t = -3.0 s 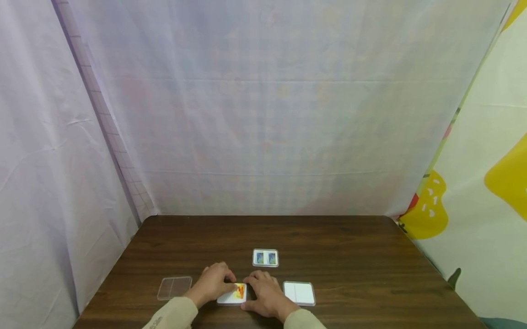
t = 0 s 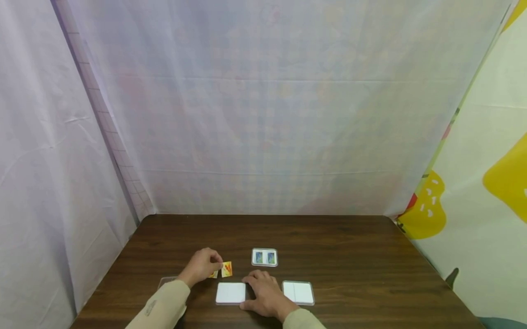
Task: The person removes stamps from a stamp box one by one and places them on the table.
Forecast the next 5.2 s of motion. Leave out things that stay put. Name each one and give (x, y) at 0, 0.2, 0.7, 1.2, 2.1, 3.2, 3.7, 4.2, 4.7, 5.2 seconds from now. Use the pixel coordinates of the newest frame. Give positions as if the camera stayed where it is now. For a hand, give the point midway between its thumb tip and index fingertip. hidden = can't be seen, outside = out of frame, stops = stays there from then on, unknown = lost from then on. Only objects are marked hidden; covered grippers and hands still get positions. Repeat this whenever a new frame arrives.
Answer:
left hand: (231, 262) (231, 262) (232, 261) (231, 261) (221, 267) (182, 281) (179, 286) (179, 284) (181, 286) (182, 282)

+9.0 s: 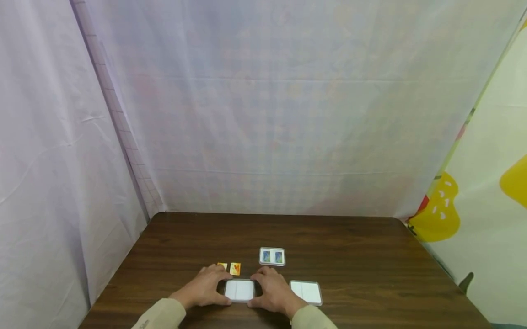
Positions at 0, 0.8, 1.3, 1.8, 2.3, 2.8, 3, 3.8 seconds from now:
left hand: (241, 288) (242, 282) (248, 274) (254, 267) (255, 260) (258, 250) (260, 248) (263, 245)
right hand: (257, 288) (257, 287) (261, 283) (276, 273) (292, 257) (301, 246) stops

